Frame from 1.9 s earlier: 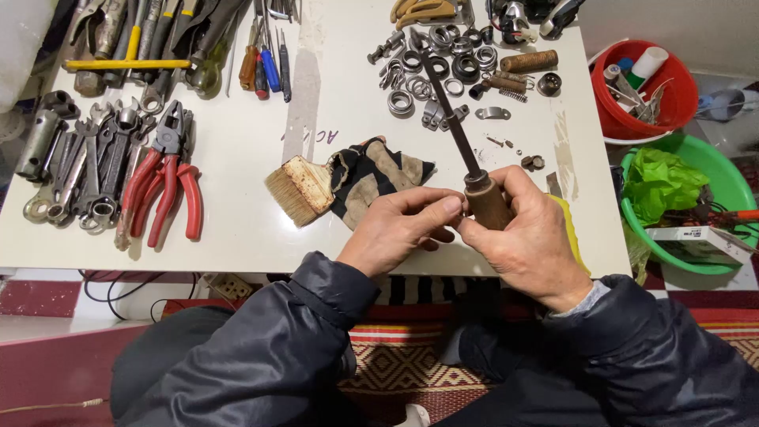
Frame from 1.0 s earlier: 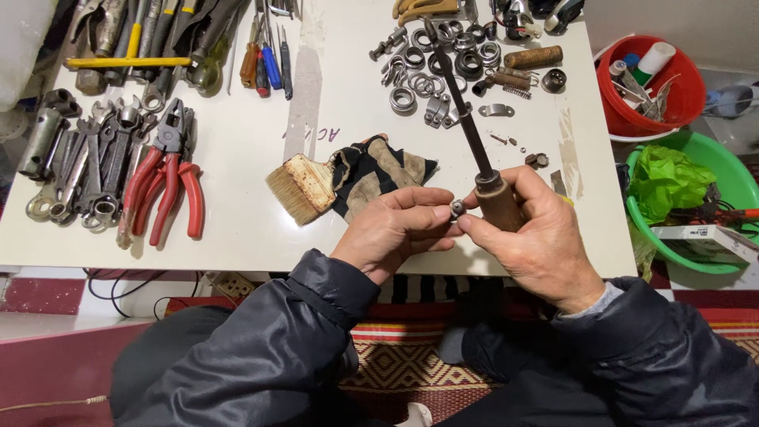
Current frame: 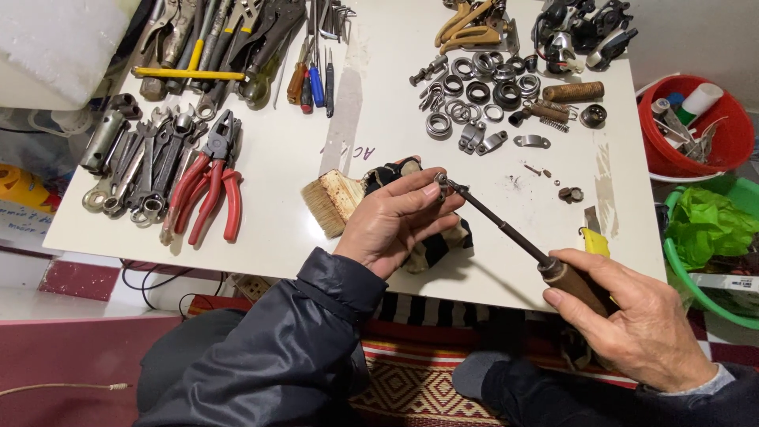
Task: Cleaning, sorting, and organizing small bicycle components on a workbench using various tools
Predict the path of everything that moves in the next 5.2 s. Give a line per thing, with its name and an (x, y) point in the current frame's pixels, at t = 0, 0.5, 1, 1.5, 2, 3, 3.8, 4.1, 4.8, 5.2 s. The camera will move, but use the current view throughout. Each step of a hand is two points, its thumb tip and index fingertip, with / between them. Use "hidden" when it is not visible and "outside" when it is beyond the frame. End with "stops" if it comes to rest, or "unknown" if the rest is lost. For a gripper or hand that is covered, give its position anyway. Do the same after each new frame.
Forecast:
wooden-handled screwdriver: (541, 257) (543, 255) (552, 264) (547, 283) (551, 265) (546, 260) (542, 267) (541, 271) (546, 260) (557, 246)
small silver barrel fitting: (442, 183) (442, 186) (453, 200) (447, 206) (453, 202) (450, 194) (451, 193) (449, 193) (438, 191) (444, 200)
left hand: (436, 192)/(443, 174) (441, 197)/(439, 179) (449, 213)/(449, 188) (447, 221)/(447, 195) (452, 218)/(454, 191) (441, 203)/(447, 186) (439, 204)/(446, 182) (439, 202)/(447, 183) (429, 191)/(440, 179) (438, 198)/(451, 187)
right hand: (553, 300)/(556, 254) (553, 293)/(562, 251) (572, 305)/(571, 259) (574, 312)/(553, 299) (566, 303)/(571, 265) (559, 295)/(571, 259) (569, 304)/(557, 275) (572, 301)/(550, 287) (562, 297)/(550, 274) (561, 293)/(559, 272)

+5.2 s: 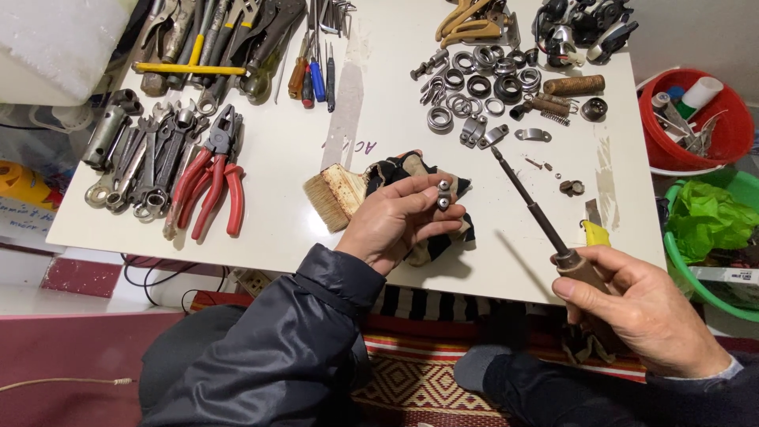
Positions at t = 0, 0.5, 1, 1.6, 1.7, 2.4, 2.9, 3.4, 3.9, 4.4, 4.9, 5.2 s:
wooden-handled screwdriver: (555, 240) (632, 207) (622, 221) (719, 204) (723, 203) (739, 202) outside (657, 223) (635, 221) (627, 165) (642, 173) (636, 194)
small silver barrel fitting: (442, 195) (447, 186) (491, 194) (496, 151) (495, 149) (494, 141) stops
short dark bolt: (566, 186) (566, 186) (566, 186) (566, 186) (566, 186) (566, 186) (566, 186) (522, 187) (477, 187) (501, 204) (512, 218) (511, 218)
left hand: (436, 193)/(449, 181) (441, 184)/(446, 175) (486, 194)/(497, 183) (496, 158)/(492, 144) (496, 154)/(499, 146) (500, 134)/(489, 129) (556, 182)/(554, 172) (556, 193)/(564, 186) (473, 193)/(467, 182) (499, 215)/(492, 203) (495, 230)/(498, 205) (507, 211)/(500, 201)
right hand: (559, 287)/(558, 266) (622, 249)/(609, 232) (608, 257)/(603, 251) (691, 248)/(675, 239) (694, 248)/(680, 244) (709, 254)/(697, 241) (736, 238)/(731, 232) (644, 243)/(658, 239) (619, 228)/(639, 218) (576, 194)/(585, 185) (624, 172)/(646, 155) (632, 203)/(632, 186)

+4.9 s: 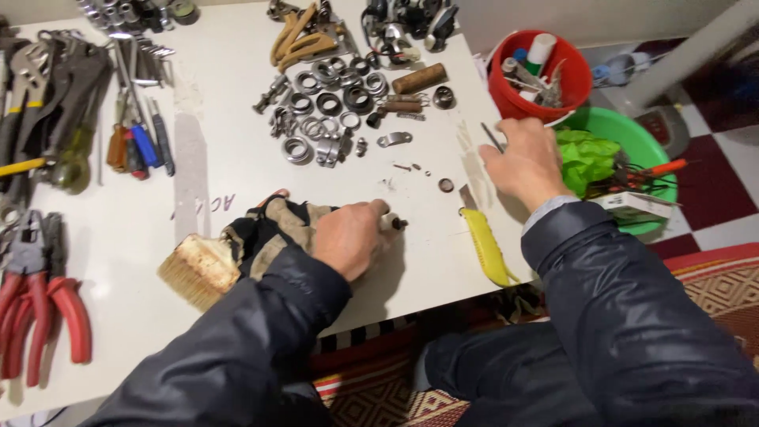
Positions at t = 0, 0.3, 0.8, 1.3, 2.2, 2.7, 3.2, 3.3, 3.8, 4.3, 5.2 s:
wooden-handled screwdriver: (498, 145) (504, 161) (477, 151) (311, 195) (174, 173) (174, 173) (185, 173) (187, 174) (192, 177) (201, 177) (236, 185)
black and beige rag: (279, 231) (279, 231) (279, 231) (279, 231) (329, 235) (437, 162) (416, 188) (421, 173) (399, 206) (352, 217) (433, 167)
left hand: (385, 241)/(381, 215) (379, 227)/(373, 216) (331, 259)/(322, 240) (344, 241)/(347, 206) (225, 186)/(218, 170) (225, 189)/(217, 171) (232, 191)/(227, 171) (233, 192)/(230, 172) (235, 193)/(232, 173) (245, 197)/(242, 177) (269, 209)/(266, 190)
right hand: (483, 148)/(497, 126) (502, 171)/(499, 154) (495, 168)/(491, 160) (290, 176)/(274, 148) (329, 247)/(327, 239) (426, 156)/(427, 132) (400, 181)/(394, 169) (409, 162)/(398, 143) (400, 191)/(375, 191) (357, 214)/(335, 217) (436, 165)/(421, 153)

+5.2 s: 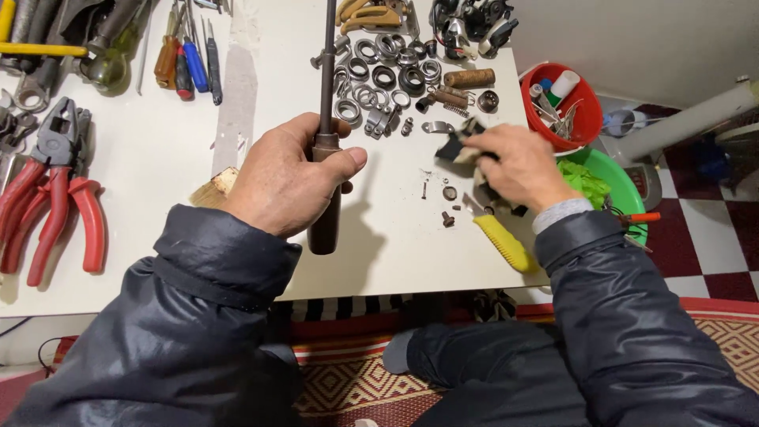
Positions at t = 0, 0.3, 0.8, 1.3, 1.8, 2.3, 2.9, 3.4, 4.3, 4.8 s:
wooden-handled screwdriver: (326, 125) (344, 156) (337, 196) (331, 195) (323, 188) (323, 187) (310, 182) stops
black and beige rag: (480, 160) (493, 159) (519, 181) (523, 178) (538, 174) stops
yellow utility knife: (502, 238) (502, 238) (502, 238) (502, 238) (503, 220) (414, 230) (348, 190) (353, 187) (347, 192) (347, 192)
black C-clip: hidden (489, 223) (489, 223) (489, 223) (489, 223) (489, 223) (489, 223) (479, 228) (458, 152) (460, 153)
left hand: (358, 155)/(348, 137) (366, 185)/(347, 173) (345, 222)/(323, 212) (330, 232)/(308, 213) (308, 213)/(301, 203) (329, 221)/(305, 193) (384, 265)/(382, 232) (352, 263)/(357, 236) (374, 258)/(365, 250) (359, 264)/(371, 245)
right hand: (479, 160)/(467, 146) (488, 173)/(476, 158) (518, 193)/(511, 172) (507, 194)/(518, 162) (490, 243)/(495, 213) (385, 227)/(407, 196) (470, 213)/(472, 202) (473, 237)/(475, 224) (455, 155)/(462, 149) (449, 229)/(461, 210)

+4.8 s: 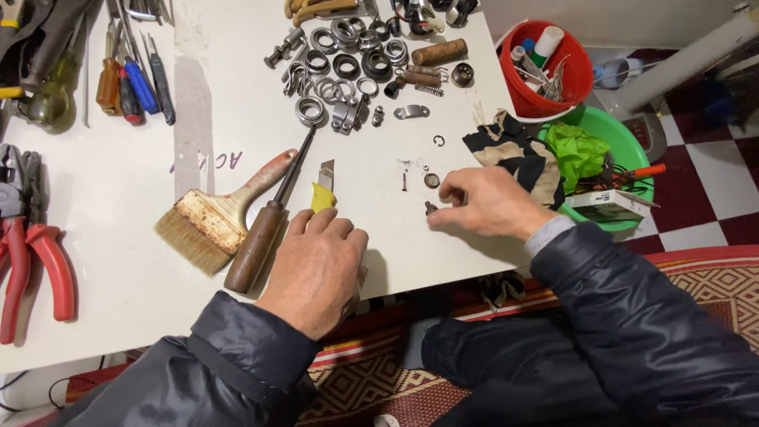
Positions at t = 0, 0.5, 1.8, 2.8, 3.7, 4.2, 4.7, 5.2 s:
short dark bolt: (431, 209) (438, 199) (444, 122) stops
thin rusty screw: (404, 181) (404, 181) (404, 181) (404, 181) (454, 128) hidden hidden hidden
left hand: (344, 272)/(353, 251) (358, 273)/(356, 251) (338, 275)/(356, 249) (344, 276)/(354, 250) (347, 285)/(355, 256) (361, 272)/(353, 266) (364, 270)/(355, 264) (327, 292)/(354, 260)
right hand: (433, 222)/(445, 199) (443, 207)/(439, 195) (443, 210)/(443, 195) (418, 163)/(417, 158) (463, 133)/(464, 130) (449, 136)/(452, 136) (424, 181)/(436, 168) (426, 154)/(430, 152)

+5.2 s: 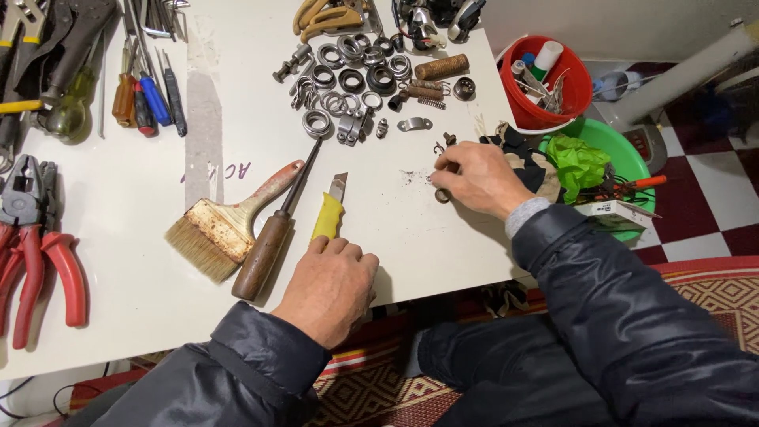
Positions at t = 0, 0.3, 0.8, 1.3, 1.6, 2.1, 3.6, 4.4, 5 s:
round metal cap: (442, 196) (442, 196) (442, 196) (444, 193) (462, 171) (452, 197) (273, 190) (329, 168) (355, 167)
left hand: (333, 306)/(359, 274) (351, 295)/(360, 284) (348, 294)/(359, 283) (344, 304)/(364, 279) (343, 306)/(363, 279) (345, 309)/(365, 277) (338, 189)/(365, 187) (343, 197)/(369, 200) (361, 200)/(379, 206)
right hand: (430, 169)/(434, 168) (434, 172)/(439, 180) (477, 150)/(487, 140) (439, 199)/(439, 183) (461, 180)/(453, 161) (456, 198)/(461, 181) (370, 197)/(365, 125) (504, 76)/(499, 68) (480, 89)/(484, 77)

